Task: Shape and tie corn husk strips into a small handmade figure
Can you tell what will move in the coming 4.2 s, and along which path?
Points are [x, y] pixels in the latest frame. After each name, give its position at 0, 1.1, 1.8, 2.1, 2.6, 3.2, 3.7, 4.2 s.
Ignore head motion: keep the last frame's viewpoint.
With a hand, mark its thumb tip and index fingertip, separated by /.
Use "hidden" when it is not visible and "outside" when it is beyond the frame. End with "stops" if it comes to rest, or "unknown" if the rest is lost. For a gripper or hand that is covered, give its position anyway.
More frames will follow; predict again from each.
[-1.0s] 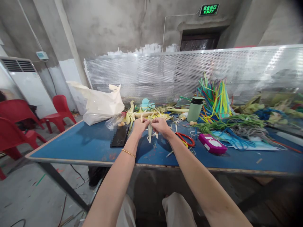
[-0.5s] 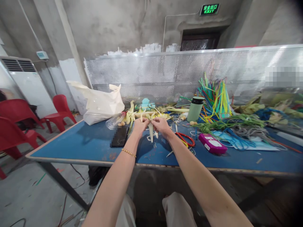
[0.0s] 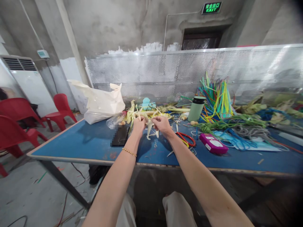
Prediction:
left hand: [149, 117]/[144, 121] [155, 122]/[150, 124] [155, 123]/[148, 125] [155, 124]/[150, 125] [154, 124]/[149, 123] [148, 120]/[145, 122] [154, 123]/[148, 124] [158, 127]/[151, 126]
right hand: [152, 121]/[152, 121] [155, 120]/[155, 120] [153, 123]/[154, 124] [153, 125]/[153, 126] [154, 124]/[153, 126] [180, 117]/[178, 117] [153, 120]/[150, 119] [153, 117]/[154, 121]

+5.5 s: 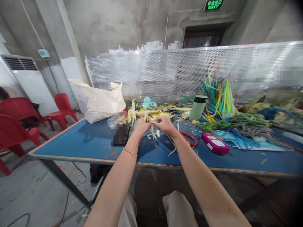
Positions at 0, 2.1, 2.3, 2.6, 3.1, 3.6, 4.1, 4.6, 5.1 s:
right hand: [152, 123]/[154, 126] [151, 120]/[154, 126] [153, 118]/[158, 123] [155, 120]/[159, 123] [148, 126]/[153, 129] [151, 124]/[155, 128] [155, 116]/[157, 119] [152, 118]/[155, 120] [164, 111]/[167, 116]

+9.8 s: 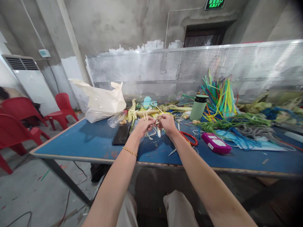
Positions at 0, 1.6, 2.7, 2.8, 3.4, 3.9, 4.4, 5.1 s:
bunch of pale corn husk strips: [150, 122] [144, 122] [143, 122] [144, 122] [143, 123] [145, 122] [148, 125] [151, 127]
torn pale corn husk piece: hidden [158, 130] [152, 132] [152, 133] [167, 127] [167, 127] hidden hidden
left hand: [158, 121]/[154, 122] [147, 118]/[144, 119] [148, 117]/[145, 118] [148, 118]/[145, 118] [148, 118]/[145, 119] [151, 122]/[150, 120] [157, 122]/[155, 123] [154, 115]/[156, 122]

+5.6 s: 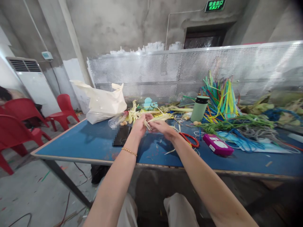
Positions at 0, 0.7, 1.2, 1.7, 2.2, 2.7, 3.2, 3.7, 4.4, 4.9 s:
bunch of pale corn husk strips: [147, 125] [152, 121] [149, 120] [147, 123] [156, 122] [154, 123] [151, 129] stops
left hand: [146, 113]/[149, 115] [152, 118]/[153, 121] [149, 121]/[150, 122] [145, 120]/[145, 111] [155, 125]/[155, 129] [158, 123]/[158, 125] [158, 123]/[158, 125] [160, 124]/[158, 127] [160, 124]/[160, 127] [161, 124]/[160, 129]
right hand: [148, 122]/[148, 127] [153, 119]/[155, 122] [155, 120]/[156, 123] [157, 126]/[160, 129] [160, 116]/[159, 119] [157, 117]/[159, 119] [154, 120]/[157, 123] [155, 121]/[156, 124] [155, 118]/[158, 122] [156, 118]/[159, 122]

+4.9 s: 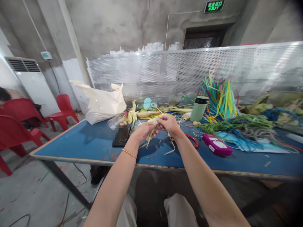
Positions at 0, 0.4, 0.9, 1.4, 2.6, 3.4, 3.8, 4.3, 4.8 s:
bunch of pale corn husk strips: [151, 129] [152, 128] [152, 130] [151, 132] [135, 120] [144, 115] [144, 113] [144, 113] [147, 113]
left hand: [160, 125]/[159, 129] [160, 126]/[159, 130] [158, 122]/[160, 128] [159, 124]/[160, 130] [139, 119]/[139, 121] [149, 112]/[152, 111] [147, 112]/[148, 112] [149, 113]/[149, 114] [153, 114]/[153, 116]
right hand: [155, 119]/[158, 122] [155, 118]/[158, 121] [155, 120]/[157, 123] [154, 121]/[155, 124] [182, 109]/[182, 111] [155, 113]/[155, 114] [150, 120]/[150, 120] [150, 118]/[151, 122] [148, 120]/[149, 126]

